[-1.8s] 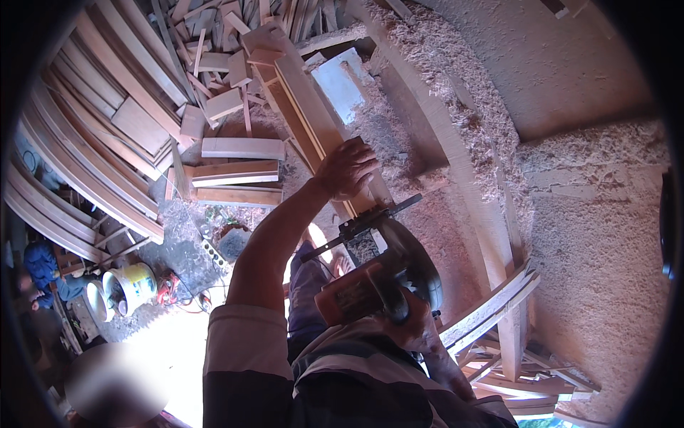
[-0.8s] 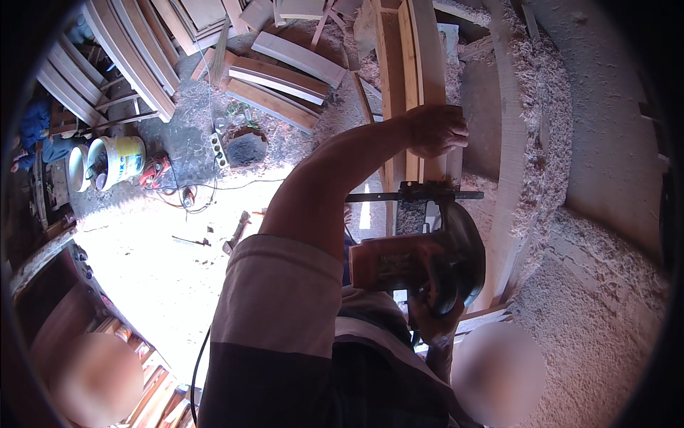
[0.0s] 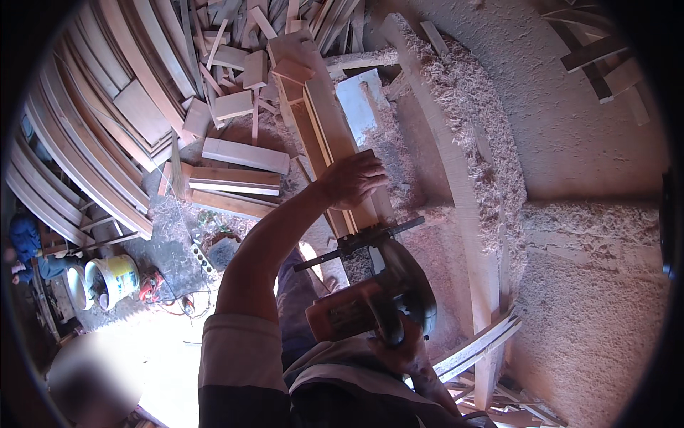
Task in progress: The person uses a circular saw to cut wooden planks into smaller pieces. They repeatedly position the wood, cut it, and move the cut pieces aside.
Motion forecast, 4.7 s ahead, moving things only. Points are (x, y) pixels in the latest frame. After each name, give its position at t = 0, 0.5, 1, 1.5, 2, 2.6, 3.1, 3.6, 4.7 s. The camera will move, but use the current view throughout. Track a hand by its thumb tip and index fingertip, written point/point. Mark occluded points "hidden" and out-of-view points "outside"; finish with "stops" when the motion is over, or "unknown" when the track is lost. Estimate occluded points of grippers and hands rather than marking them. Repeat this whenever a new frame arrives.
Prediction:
circular saw: (376, 297) (363, 256) (347, 212) (333, 166) (322, 138) (311, 112) (309, 102) (303, 86) (292, 41)
short wooden plank: (337, 139) (334, 125) (331, 131) (329, 115) (327, 103) hidden hidden (311, 138) (311, 138)
left hand: (375, 191)/(385, 179) (361, 158)/(373, 148) (348, 128)/(361, 118) (337, 102)/(351, 91) (331, 85)/(343, 75) (230, 103)/(235, 102) (253, 122)/(263, 121) (250, 106)/(259, 104) (240, 57)/(250, 58)
right hand: (370, 341)/(380, 322) (354, 304)/(365, 281) (337, 263)/(349, 237) (318, 212)/(331, 186) (307, 179)/(322, 160) (299, 146)/(312, 124) (293, 123)/(308, 109) (289, 101)/(303, 90) (289, 54)/(297, 45)

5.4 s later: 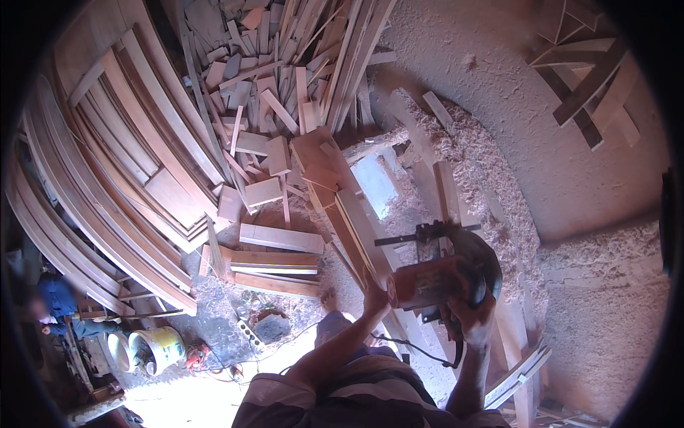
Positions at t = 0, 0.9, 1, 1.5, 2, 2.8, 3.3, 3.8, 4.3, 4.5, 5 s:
circular saw: (447, 276) (471, 385) (466, 386) outside outside outside outside outside outside stops
short wooden plank: (369, 246) (315, 284) (315, 284) (315, 284) hidden hidden hidden hidden hidden hidden hidden
narrow wooden offcut strip: (448, 195) (540, 356) (541, 360) (539, 427) outside outside stops
pair of dusty wooden boards: (518, 377) (518, 377) (518, 377) (518, 377) (518, 377) (502, 416) (496, 402) (488, 417) (483, 405) (485, 412) (485, 412)
left hand: (389, 279)/(358, 265) (277, 270)/(267, 259) (278, 246)/(271, 238) (391, 314)/(403, 295) (458, 325)/(461, 308) (477, 387)/(469, 381) (479, 391)/(476, 381) (475, 403)/(473, 393) (488, 376)/(478, 369) (487, 388)/(480, 376) (451, 417)/(467, 404)
right hand: (454, 299)/(457, 275) (462, 404)/(473, 386) (458, 409)/(469, 392) outside outside outside outside outside outside stops

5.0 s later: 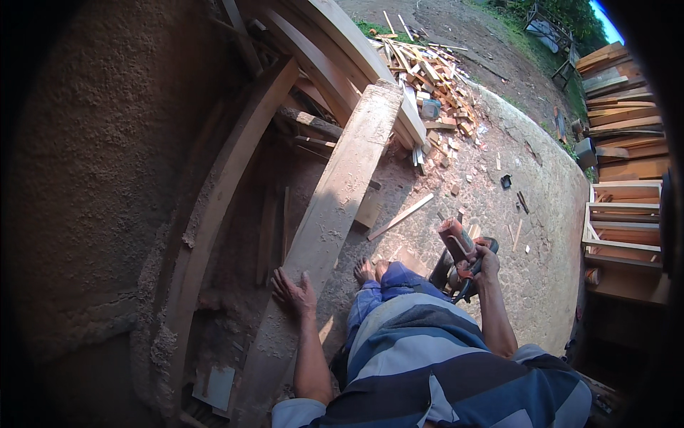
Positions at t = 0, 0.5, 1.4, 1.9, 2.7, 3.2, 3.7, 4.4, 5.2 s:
circular saw: (462, 257) (453, 252) (471, 233) (481, 206) (486, 226) (485, 218) (485, 207) (486, 211) (480, 197)
long pencil-marked wooden plank: (358, 56) (358, 56) (358, 56) (334, 26) (355, 29) (360, 34) outside outside (418, 19)
left hand: (305, 275)/(277, 270) (307, 274)/(277, 270) (274, 187)/(263, 186) (300, 23)/(284, 38) outside/(230, 17) outside outside outside (408, 28)/(359, 36)
right hand: (477, 245)/(476, 245) (473, 240)/(472, 242) (490, 226)/(490, 229) (493, 200)/(494, 202) (499, 223)/(500, 226) (498, 217)/(498, 219) (496, 205)/(496, 206) (495, 208)/(495, 209) (491, 188)/(492, 186)

